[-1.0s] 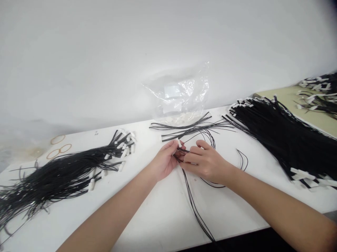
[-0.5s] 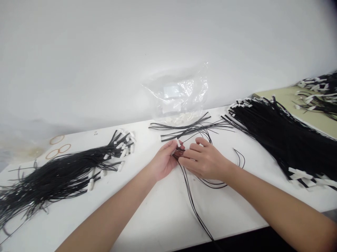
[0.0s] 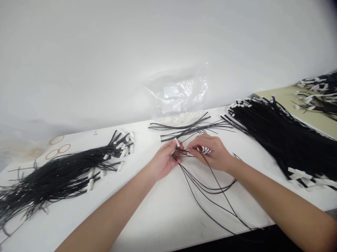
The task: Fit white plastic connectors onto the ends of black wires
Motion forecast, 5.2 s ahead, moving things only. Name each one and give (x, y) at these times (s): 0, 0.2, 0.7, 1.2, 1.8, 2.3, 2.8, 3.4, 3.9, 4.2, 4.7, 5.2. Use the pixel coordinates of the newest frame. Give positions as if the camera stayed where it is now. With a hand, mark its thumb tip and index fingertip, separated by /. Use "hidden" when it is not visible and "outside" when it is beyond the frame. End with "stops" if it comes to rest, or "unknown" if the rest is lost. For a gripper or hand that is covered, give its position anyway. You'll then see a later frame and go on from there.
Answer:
right hand: (193, 150)/(190, 151) (202, 136)/(202, 135) (254, 100)/(248, 102) (216, 126)/(210, 118) (195, 143)/(194, 144) (195, 144)/(193, 146) (197, 145)/(196, 147) (195, 146)/(194, 149) (194, 148)/(193, 151) (194, 148)/(193, 151) (193, 147)/(192, 149) (195, 157)/(192, 163)

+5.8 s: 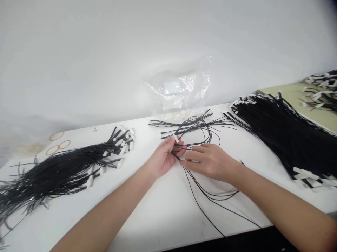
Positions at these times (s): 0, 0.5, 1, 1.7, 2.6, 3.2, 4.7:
right hand: (193, 157)/(188, 163) (194, 155)/(195, 164) (194, 153)/(193, 160) (207, 131)/(203, 130) (211, 134)/(210, 134) (203, 141)/(203, 142) (213, 138)/(205, 141)

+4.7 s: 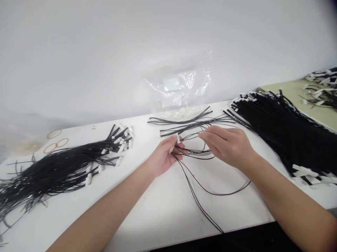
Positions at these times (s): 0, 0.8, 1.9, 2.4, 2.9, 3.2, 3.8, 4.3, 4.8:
black wire harness with white connectors: (187, 151) (186, 154) (181, 151) (180, 151) (181, 151) (180, 151) (186, 150) (189, 150) (189, 150)
right hand: (212, 136)/(204, 139) (198, 145)/(195, 148) (192, 158)/(188, 161) (187, 157)/(182, 162) (187, 155)/(187, 161) (187, 155)/(186, 161) (200, 139)/(199, 136) (274, 93)/(257, 99) (216, 125)/(217, 125)

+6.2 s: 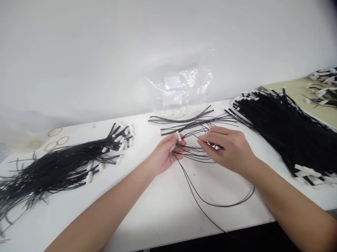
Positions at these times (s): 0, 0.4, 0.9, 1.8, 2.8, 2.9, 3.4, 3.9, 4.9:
black wire harness with white connectors: (188, 150) (188, 151) (193, 152) (191, 152) (189, 153) (189, 154) (189, 157) (188, 158) (186, 149)
left hand: (180, 135)/(182, 138) (180, 135)/(183, 139) (181, 136)/(183, 139) (179, 136)/(182, 140) (180, 137)/(183, 140) (181, 137)/(185, 142) (183, 139)/(187, 145) (183, 140)/(188, 145) (177, 133)/(180, 136)
right hand: (205, 143)/(203, 145) (208, 137)/(208, 144) (212, 135)/(213, 143) (213, 135)/(206, 140) (209, 139)/(194, 138) (204, 141)/(194, 140) (196, 146)/(194, 146) (195, 146)/(194, 148) (196, 159)/(201, 164)

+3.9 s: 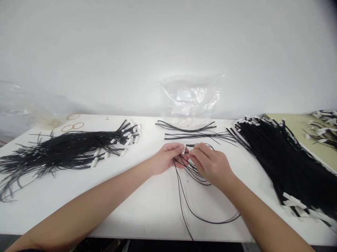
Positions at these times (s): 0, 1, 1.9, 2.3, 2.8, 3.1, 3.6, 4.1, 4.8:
black wire harness with white connectors: (186, 163) (185, 155) (185, 154) (192, 153) (191, 154) (190, 157) (190, 158) stops
left hand: (185, 147)/(187, 152) (180, 140)/(182, 143) (179, 138)/(181, 143) (180, 139)/(181, 144) (180, 140)/(181, 144) (181, 140)/(184, 144) (182, 142)/(185, 146) (182, 141)/(185, 146) (183, 143)/(186, 148)
right hand: (194, 154)/(193, 156) (192, 166)/(196, 171) (195, 156)/(191, 155) (252, 124)/(244, 126) (234, 135)/(231, 126) (205, 154)/(196, 151) (203, 153)/(196, 152) (205, 153)/(196, 151) (199, 155)/(193, 154)

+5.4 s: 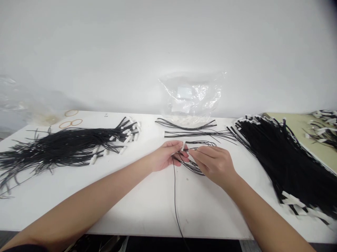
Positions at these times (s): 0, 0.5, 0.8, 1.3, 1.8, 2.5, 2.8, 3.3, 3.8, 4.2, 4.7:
black wire harness with white connectors: (187, 160) (189, 150) (188, 151) (192, 148) (188, 154) (188, 157) (188, 157) (189, 155) (189, 155) (188, 156) (191, 158)
left hand: (184, 143)/(187, 149) (179, 137)/(181, 140) (179, 137)/(181, 141) (180, 139)/(182, 142) (181, 141)/(183, 146) (182, 141)/(184, 147) (183, 142)/(184, 147) (183, 141)/(185, 145) (183, 141)/(185, 145) (184, 143)/(185, 148) (185, 145)/(186, 150)
right hand: (196, 154)/(191, 154) (182, 167)/(176, 169) (198, 150)/(195, 150) (255, 120)/(250, 119) (195, 150)/(191, 151) (196, 151)/(191, 152) (196, 150)/(192, 151) (194, 149)/(192, 152) (195, 148)/(193, 151) (192, 149)/(191, 154) (200, 150)/(197, 134)

